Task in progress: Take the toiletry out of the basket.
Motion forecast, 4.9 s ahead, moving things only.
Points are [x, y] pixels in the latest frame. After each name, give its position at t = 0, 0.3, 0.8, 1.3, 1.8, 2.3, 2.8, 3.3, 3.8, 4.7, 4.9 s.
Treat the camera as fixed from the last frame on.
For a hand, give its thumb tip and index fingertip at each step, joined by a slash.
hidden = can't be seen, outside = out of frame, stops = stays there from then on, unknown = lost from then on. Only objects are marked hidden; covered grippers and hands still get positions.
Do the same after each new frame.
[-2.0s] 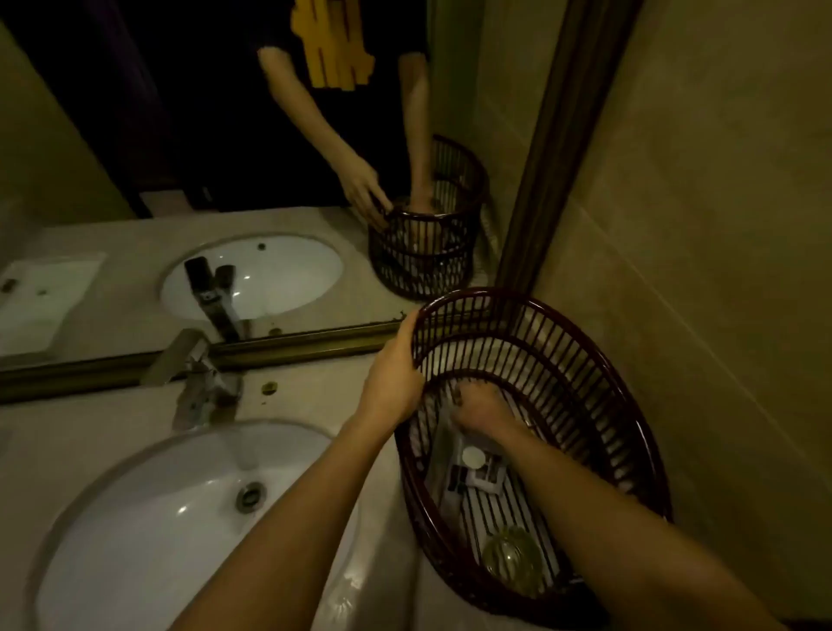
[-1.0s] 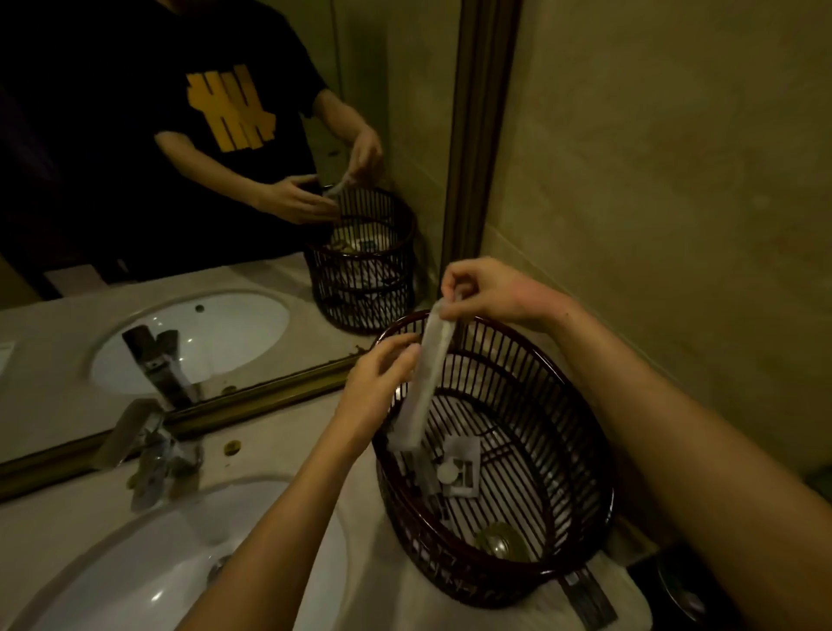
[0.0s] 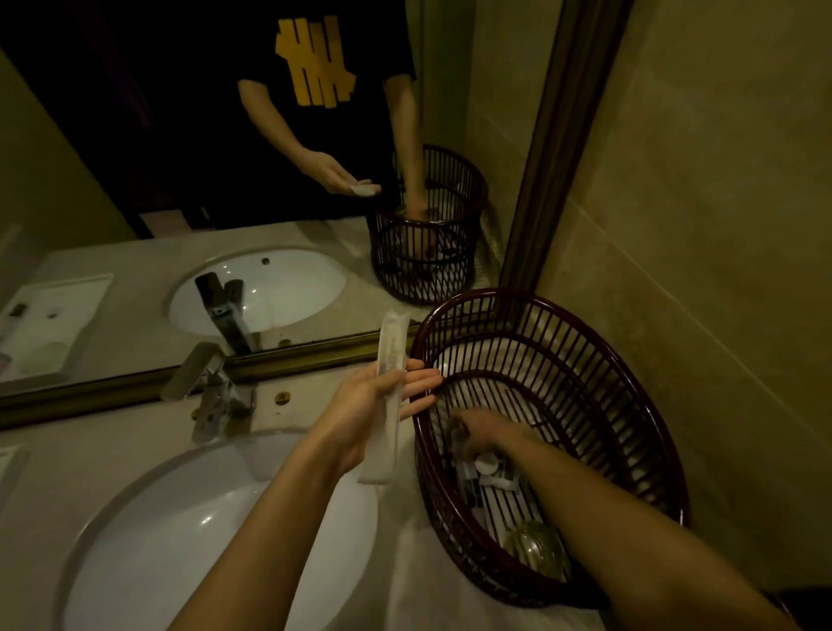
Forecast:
long white comb packet: [386, 398] [385, 399] [385, 398] [375, 411] [381, 405] [379, 410] [376, 410] hidden hidden hidden hidden
long white toothbrush packet: [465, 475] [471, 468] [454, 363] [381, 402] [390, 397] [393, 396] [386, 397] [380, 448] [390, 428] [391, 433] [389, 437]
small white sachet with dark label: [495, 471] [495, 471] [495, 471] [495, 471] [495, 471] [504, 455] [489, 365] [381, 392] [391, 389] stops
small round white soap: [486, 463] [486, 463] [486, 463] [486, 463] [486, 463] [486, 463] [486, 463] [486, 463] [486, 463] [485, 325] [411, 346]
left hand: [400, 372]/[420, 363] [401, 372]/[422, 364] [380, 343]/[423, 362] [420, 382]/[426, 364] [413, 387]/[423, 366] [413, 387]/[424, 365] [401, 363]/[422, 366] [357, 344]/[410, 355] [409, 389]/[428, 373] [376, 354]/[419, 365] [372, 352]/[417, 362]
right hand: [466, 459]/[450, 429] [470, 443]/[461, 422] [478, 295]/[476, 281] [394, 339]/[397, 312] [517, 421]/[517, 409] [518, 419]/[517, 425] [508, 334]/[503, 327] [391, 358]/[383, 336] [495, 390]/[496, 381] [464, 323]/[455, 321] [395, 347]/[391, 338]

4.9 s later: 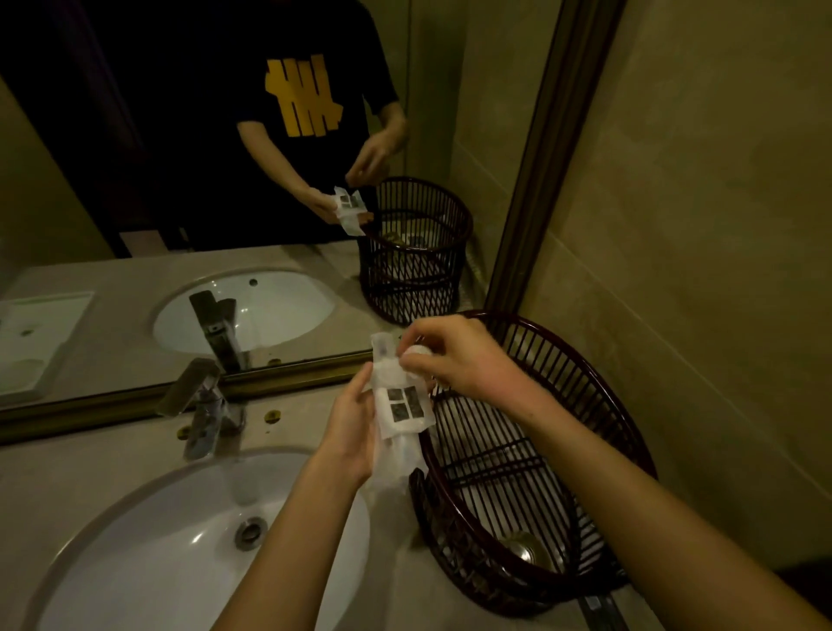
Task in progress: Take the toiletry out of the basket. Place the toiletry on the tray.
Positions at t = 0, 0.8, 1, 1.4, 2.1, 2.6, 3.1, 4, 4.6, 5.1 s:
long white toothbrush packet: [399, 440] [401, 434] [404, 437] [405, 440] outside outside outside outside outside outside
small white sachet with dark label: [403, 398] [405, 398] [408, 399] [410, 400] outside outside outside outside outside outside
small round white soap: [417, 356] [404, 395] [408, 395] [407, 396] [35, 611] outside outside outside outside outside
yellow glass cup: [524, 554] [524, 554] [524, 554] [518, 529] [201, 597] outside outside outside outside outside
left hand: [377, 364]/[416, 375] [412, 397]/[424, 385] [414, 396]/[424, 385] [412, 397]/[421, 385] [64, 585]/[125, 555] outside outside outside outside outside
right hand: [402, 358]/[398, 350] [484, 456]/[489, 440] [496, 547]/[503, 524] [494, 523]/[472, 484] [279, 568]/[289, 467] outside outside outside outside outside

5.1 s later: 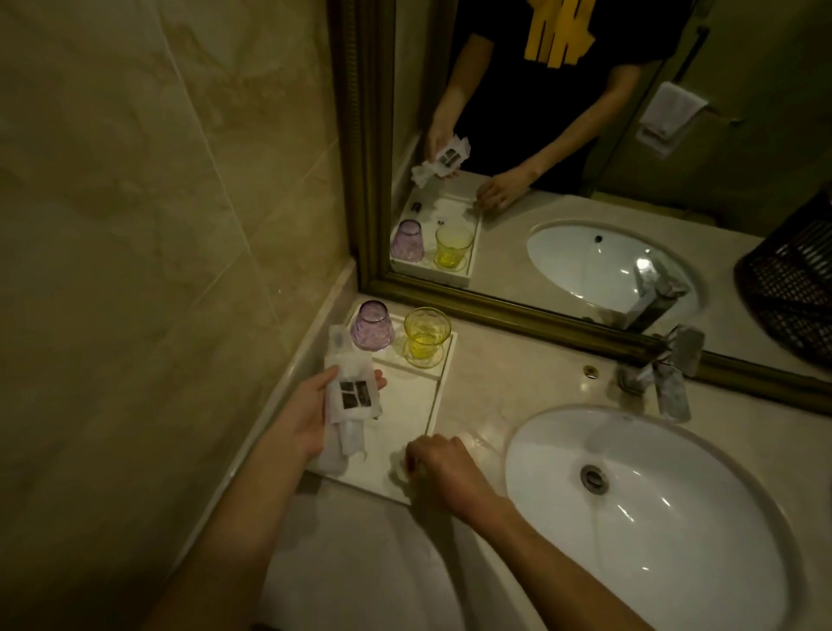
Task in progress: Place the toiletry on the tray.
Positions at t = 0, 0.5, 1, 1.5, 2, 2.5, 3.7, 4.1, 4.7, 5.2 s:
long white comb packet: hidden hidden hidden [322, 425] [334, 425] [339, 448] [352, 428] [376, 423] [356, 411] [350, 406]
long white toothbrush packet: [348, 423] [351, 430] [355, 434] [329, 414] [343, 406] [360, 426] stops
small white sachet with dark label: [354, 389] [363, 391] [379, 397] [415, 407] [409, 405] stops
left hand: [344, 368]/[371, 375] [353, 371]/[374, 376] [372, 376]/[386, 388] [342, 388]/[361, 396] [354, 394]/[376, 400] [366, 403]/[383, 411] [367, 394]/[390, 400] [393, 394]/[401, 397] [338, 451]/[339, 432] [359, 463]/[356, 430]
right hand: [414, 470]/[412, 469] [396, 480]/[399, 475] [386, 389]/[398, 396] [423, 406]/[428, 417] [407, 380]/[417, 389] [377, 380]/[379, 383] [367, 351]/[369, 364] [381, 357]/[381, 356] [378, 378]/[375, 365] [381, 379]/[373, 361]

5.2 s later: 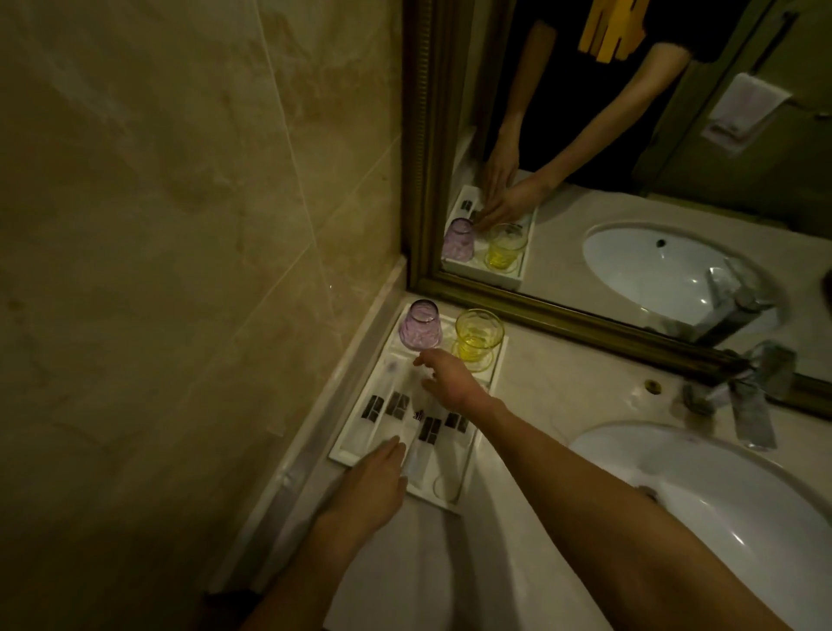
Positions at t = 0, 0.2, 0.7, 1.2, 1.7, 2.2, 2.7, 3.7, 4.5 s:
yellow glass cup: [477, 336] [477, 336] [477, 336] [477, 336] [477, 336] [477, 336] [477, 336] [476, 336] [502, 362]
left hand: [405, 467]/[401, 433] [409, 468]/[408, 434] [400, 469]/[397, 433] [431, 473]/[437, 443] [417, 477]/[427, 438] [417, 475]/[431, 436] [437, 491]/[455, 465] [442, 477]/[456, 459] [482, 360]/[480, 359]
right hand: [428, 382]/[420, 363] [427, 403]/[408, 383] [425, 414]/[407, 388] [474, 420]/[457, 411] [450, 409]/[437, 381] [483, 401]/[476, 386] [472, 412]/[474, 396] [500, 330]/[509, 343] [523, 364]/[528, 378]

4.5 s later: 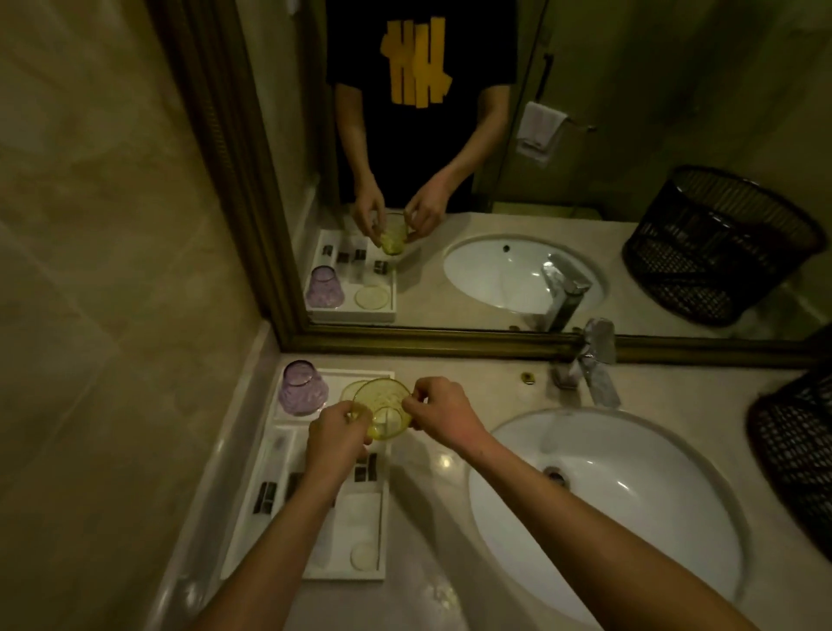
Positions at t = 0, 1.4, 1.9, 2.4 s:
yellow glass cup: [382, 407] [357, 389] stops
left hand: [365, 409]/[365, 407] [326, 510]/[328, 471] [328, 515]/[330, 472] [361, 551]/[376, 511]
right hand: [405, 402]/[413, 413] [356, 397]/[358, 357] [361, 400]/[362, 365] [364, 462]/[358, 440]

